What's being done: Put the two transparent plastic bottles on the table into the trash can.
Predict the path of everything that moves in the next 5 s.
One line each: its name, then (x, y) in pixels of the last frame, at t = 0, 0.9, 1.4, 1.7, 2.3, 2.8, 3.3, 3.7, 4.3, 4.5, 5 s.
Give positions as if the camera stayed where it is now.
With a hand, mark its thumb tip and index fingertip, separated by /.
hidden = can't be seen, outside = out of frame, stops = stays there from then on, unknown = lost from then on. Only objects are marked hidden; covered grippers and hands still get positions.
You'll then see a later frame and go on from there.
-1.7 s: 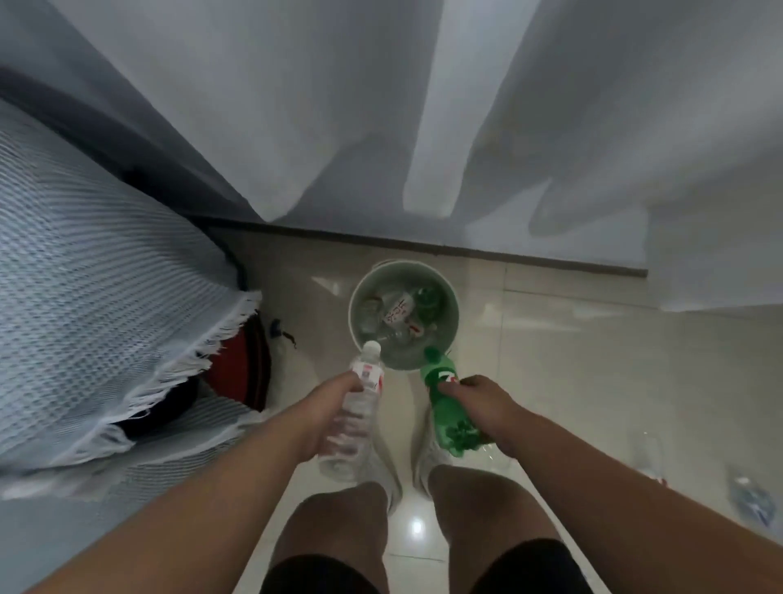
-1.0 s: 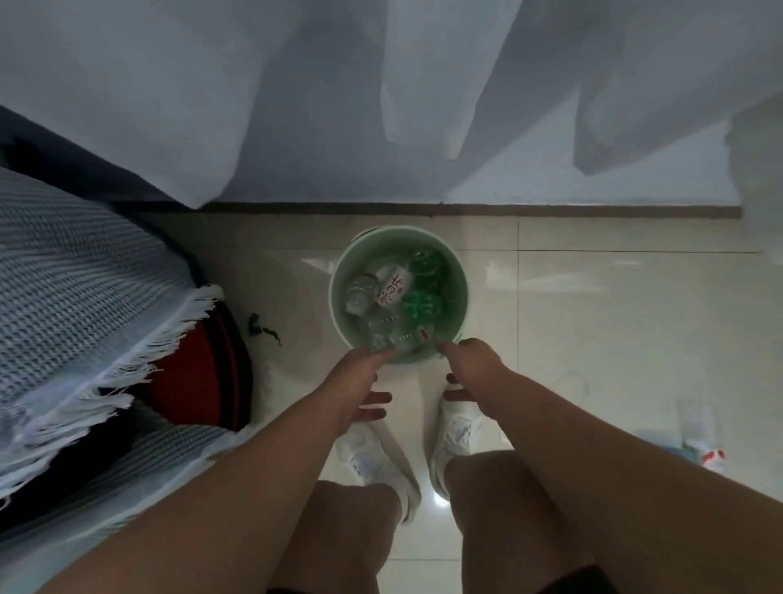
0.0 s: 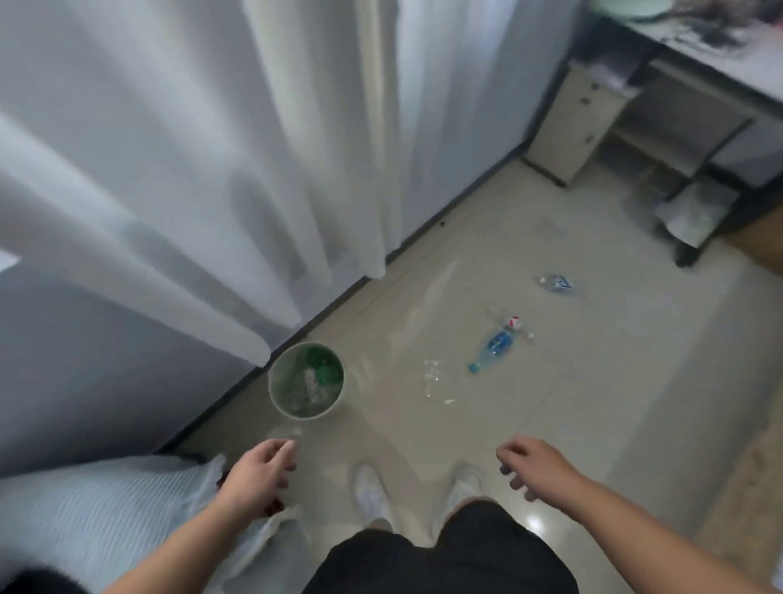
left hand: (290, 446)/(295, 454) (556, 396)/(545, 405) (683, 251)/(674, 261) (750, 207)/(743, 217) (726, 189)/(720, 197) outside outside outside outside outside outside
right hand: (504, 456)/(500, 467) outside/(781, 477) outside outside outside outside outside outside outside outside outside

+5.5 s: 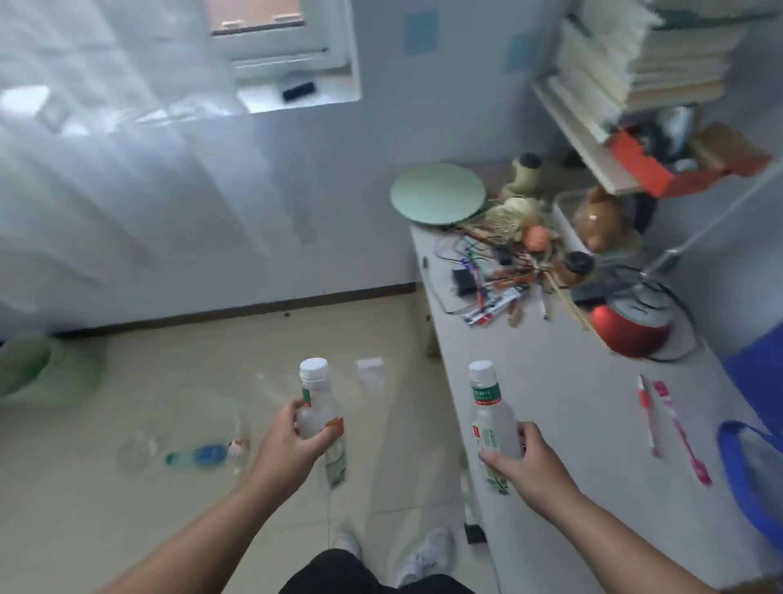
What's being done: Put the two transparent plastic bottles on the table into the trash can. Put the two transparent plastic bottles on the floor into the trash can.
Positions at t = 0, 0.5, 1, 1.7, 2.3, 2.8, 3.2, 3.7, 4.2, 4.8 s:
clear tea bottle with red and white label: (323, 423) outside outside outside outside outside outside outside outside outside
clear tea bottle with green neck band: (494, 426) (322, 471) (234, 481) outside outside outside outside outside outside outside
left hand: (343, 425)/(321, 408) outside outside outside outside outside outside outside outside outside
right hand: (481, 456)/(502, 435) (312, 502)/(336, 474) (233, 507)/(253, 475) outside outside outside outside outside outside outside

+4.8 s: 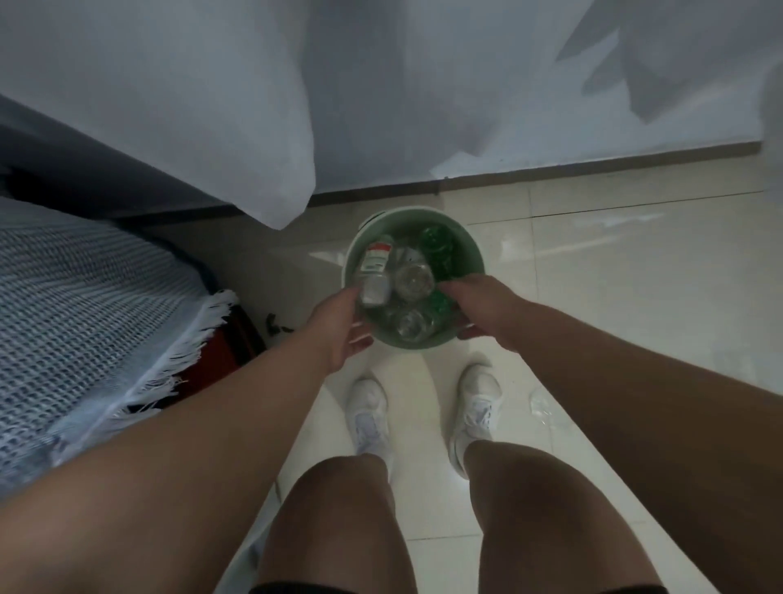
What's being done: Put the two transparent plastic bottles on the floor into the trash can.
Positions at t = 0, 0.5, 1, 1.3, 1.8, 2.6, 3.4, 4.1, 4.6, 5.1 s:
clear water bottle with red label: (747, 401) (747, 401) (747, 401) (747, 401) (747, 401) (747, 401) (747, 401) (747, 401) (746, 396) (744, 385)
left hand: (366, 282)/(373, 294) (338, 489)/(346, 497) unknown
right hand: (438, 287)/(442, 296) outside unknown

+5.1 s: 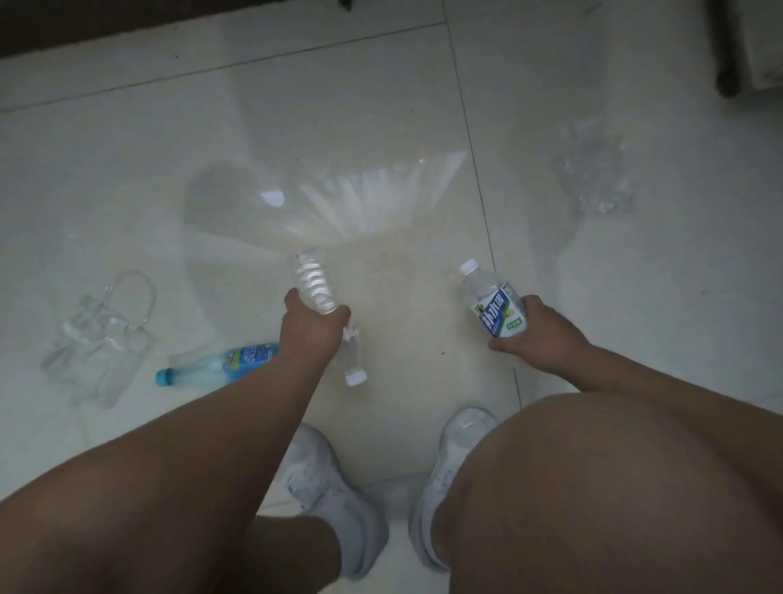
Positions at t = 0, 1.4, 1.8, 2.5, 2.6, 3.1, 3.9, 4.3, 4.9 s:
clear water bottle with red label: (329, 316) hidden hidden hidden hidden outside outside outside outside
clear bottle with blue and white label: (497, 306) hidden hidden hidden hidden outside outside outside outside

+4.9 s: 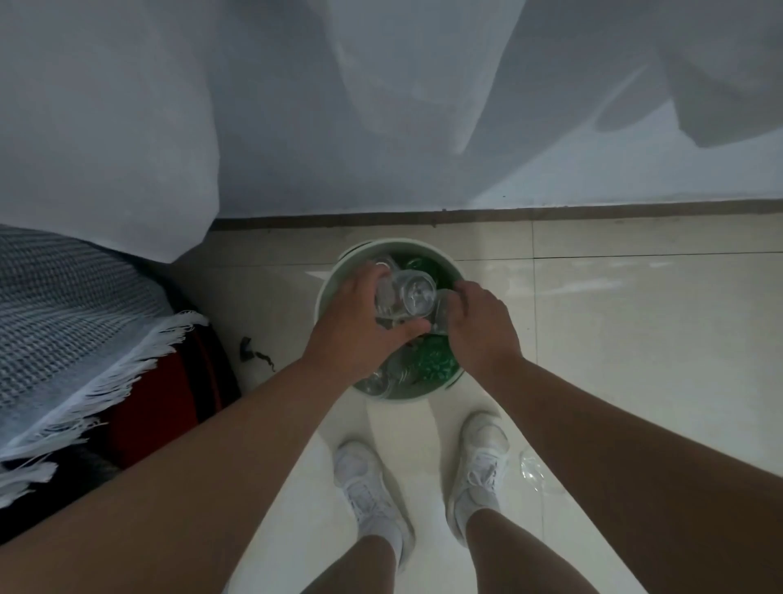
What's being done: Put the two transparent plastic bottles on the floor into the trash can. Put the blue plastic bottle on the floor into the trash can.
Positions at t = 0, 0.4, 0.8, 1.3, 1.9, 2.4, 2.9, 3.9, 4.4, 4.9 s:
clear water bottle with red label: (405, 295) (406, 303) (409, 312) (396, 310) stops
blue plastic bottle: (700, 502) (700, 502) (700, 502) (700, 502) (700, 502) (700, 502) (700, 502) (706, 506) (757, 556) outside
left hand: (427, 321)/(392, 270) (436, 344)/(414, 280) (439, 374)/(435, 304) (421, 429)/(428, 337) unknown
right hand: (455, 293)/(451, 295) (485, 313)/(493, 299) (491, 351)/(493, 345) (540, 423)/(530, 423) unknown

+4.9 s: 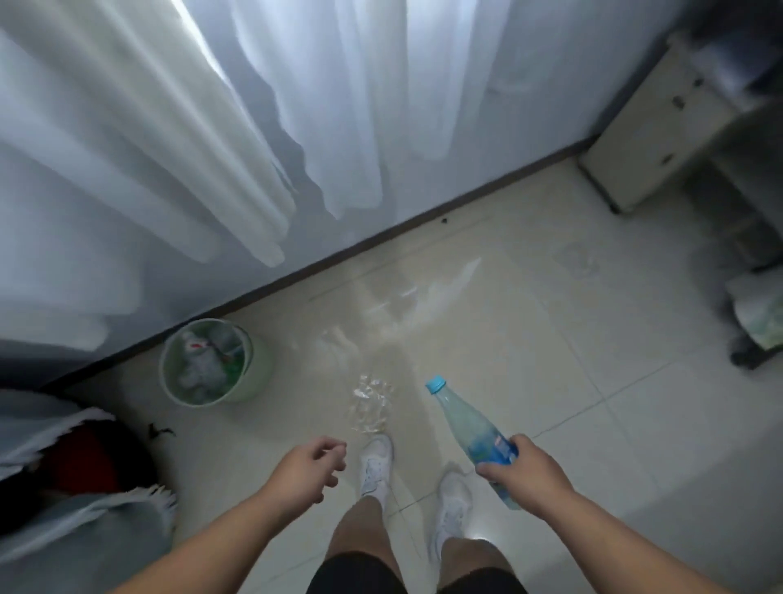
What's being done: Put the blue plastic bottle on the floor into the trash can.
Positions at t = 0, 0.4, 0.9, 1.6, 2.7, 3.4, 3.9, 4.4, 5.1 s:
blue plastic bottle: (476, 438) (426, 491) (183, 529) (106, 430) (168, 372) (178, 353) (154, 355) stops
left hand: (341, 447)/(348, 451) outside outside (95, 445)/(103, 438) (153, 371)/(159, 373) (158, 345)/(155, 347) (167, 352)/(163, 347) (195, 364)/(185, 348) (197, 370)/(188, 351)
right hand: (475, 469)/(499, 460) (425, 532)/(458, 528) (160, 546)/(208, 545) (93, 427)/(119, 445) (191, 376)/(203, 357) (193, 380)/(208, 356) (189, 366)/(202, 363) (199, 351)/(208, 327) (211, 357)/(214, 337)

